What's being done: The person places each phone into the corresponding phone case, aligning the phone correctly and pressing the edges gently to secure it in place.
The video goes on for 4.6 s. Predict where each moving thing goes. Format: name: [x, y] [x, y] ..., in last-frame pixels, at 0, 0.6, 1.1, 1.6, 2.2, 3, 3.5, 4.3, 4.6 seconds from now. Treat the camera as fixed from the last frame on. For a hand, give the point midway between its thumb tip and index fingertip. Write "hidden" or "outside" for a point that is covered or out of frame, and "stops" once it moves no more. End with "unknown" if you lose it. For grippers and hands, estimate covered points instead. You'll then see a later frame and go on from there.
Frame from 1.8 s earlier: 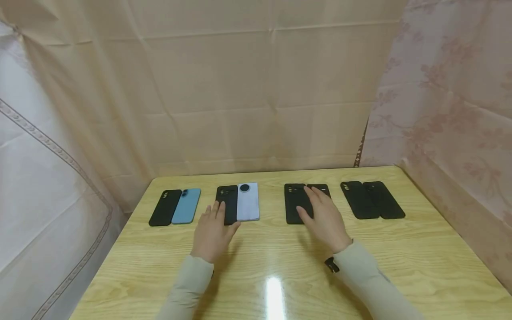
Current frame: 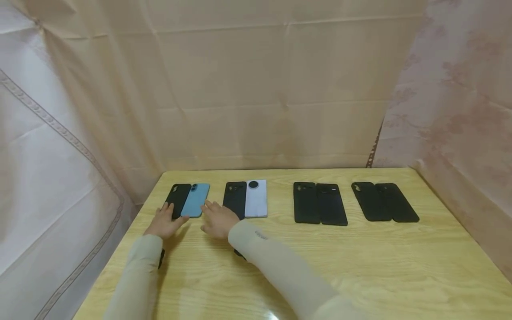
black phone case: [176, 201] [175, 201] [176, 200] [177, 204] [180, 212] [183, 226] [184, 226] [185, 229] [186, 233]
light blue phone: [196, 200] [196, 200] [196, 199] [198, 203] [201, 211] [206, 225] [206, 226] [206, 227] [208, 230]
left hand: [181, 210] [182, 215] [181, 215] [184, 221] [187, 231] [189, 245] [186, 224] [185, 230] [187, 236]
right hand: [201, 216] [194, 226] [193, 227] [197, 232] [202, 242] [208, 263] [201, 239] [205, 238] [207, 241]

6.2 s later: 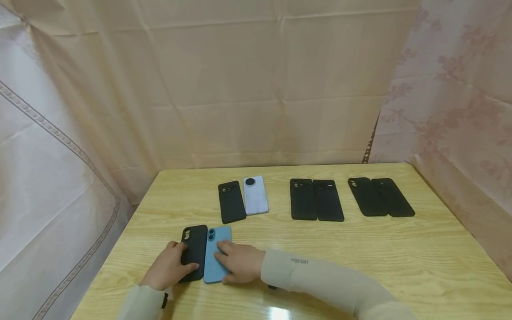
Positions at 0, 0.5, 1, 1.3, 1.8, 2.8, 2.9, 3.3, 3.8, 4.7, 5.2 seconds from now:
black phone case: [192, 252] [196, 247] [203, 246] [209, 249] [224, 250] [256, 252] [259, 252] [268, 255] [272, 256] stops
light blue phone: [218, 254] [222, 251] [227, 248] [234, 250] [251, 253] [284, 256] [287, 257] [297, 256] [300, 257] stops
left hand: [194, 257] [197, 252] [202, 251] [208, 253] [220, 256] [252, 258] [254, 259] [264, 260] [268, 257] [264, 248] [264, 246]

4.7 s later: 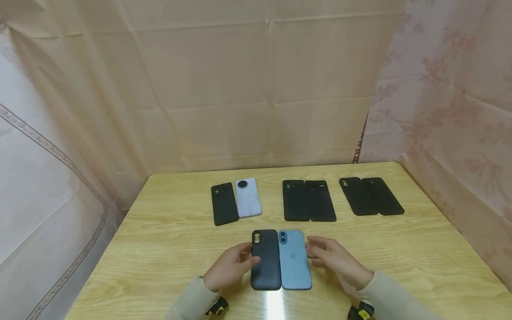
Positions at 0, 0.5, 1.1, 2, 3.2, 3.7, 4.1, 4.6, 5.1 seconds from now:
black phone case: [266, 259] [266, 259] [266, 258] [266, 259] [266, 258] [266, 256] [264, 252] [261, 244] [258, 230]
light blue phone: [294, 259] [295, 259] [295, 259] [295, 259] [293, 257] [294, 256] [295, 253] [297, 237] [295, 220]
left hand: [257, 251] [257, 249] [256, 249] [255, 251] [256, 251] [258, 245] [255, 240] [250, 233] [246, 220]
right hand: [307, 242] [308, 244] [309, 243] [311, 241] [302, 245] [301, 245] [302, 242] [307, 227] [305, 210]

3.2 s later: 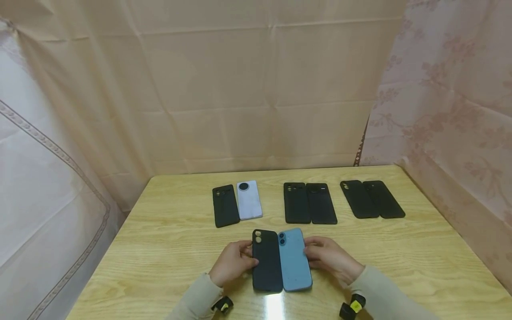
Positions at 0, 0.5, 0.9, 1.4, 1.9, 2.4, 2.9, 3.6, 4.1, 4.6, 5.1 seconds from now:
black phone case: [267, 260] [267, 258] [265, 254] [262, 246] [260, 232] [262, 218] [269, 211] [281, 215] stops
light blue phone: [294, 260] [295, 258] [296, 255] [298, 239] [296, 222] [292, 216] [290, 212] [282, 216] [281, 215] stops
left hand: [257, 253] [259, 247] [256, 241] [251, 235] [247, 222] [248, 209] [255, 201] [268, 206] [266, 207] [266, 207] [264, 199]
right hand: [303, 247] [302, 247] [303, 244] [308, 229] [306, 212] [301, 204] [294, 199] [288, 202] [287, 203] stops

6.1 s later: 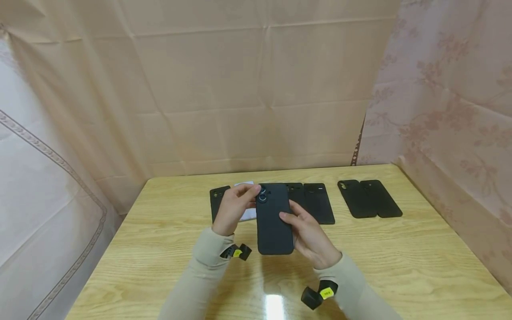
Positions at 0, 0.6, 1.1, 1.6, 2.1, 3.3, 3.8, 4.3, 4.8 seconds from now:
black phone case: [274, 219] [274, 218] [281, 212] [287, 205] [291, 203] [283, 201] [284, 213] [282, 219] [281, 206]
light blue phone: [274, 219] [274, 218] [281, 212] [287, 205] [291, 203] [283, 201] [284, 213] [282, 219] [281, 206]
left hand: [262, 189] [261, 188] [264, 192] [275, 216] [285, 225] [270, 215] [265, 221] [261, 221] [252, 211]
right hand: [280, 206] [280, 206] [288, 200] [295, 195] [300, 192] [299, 194] [306, 197] [299, 204] [299, 197]

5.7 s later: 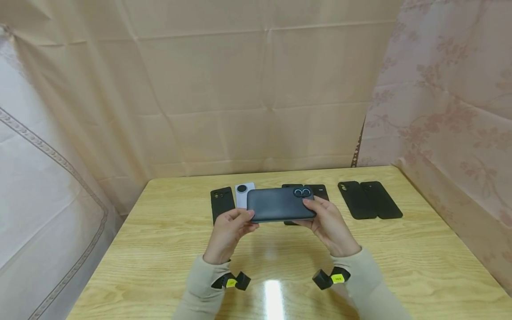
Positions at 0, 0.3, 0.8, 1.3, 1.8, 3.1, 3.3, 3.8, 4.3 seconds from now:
black phone case: [281, 204] [281, 204] [281, 206] [282, 204] [279, 204] [271, 200] stops
light blue phone: [281, 204] [281, 204] [281, 206] [282, 204] [279, 204] [271, 200] stops
left hand: [255, 215] [255, 217] [256, 217] [257, 216] [253, 212] [246, 209] stops

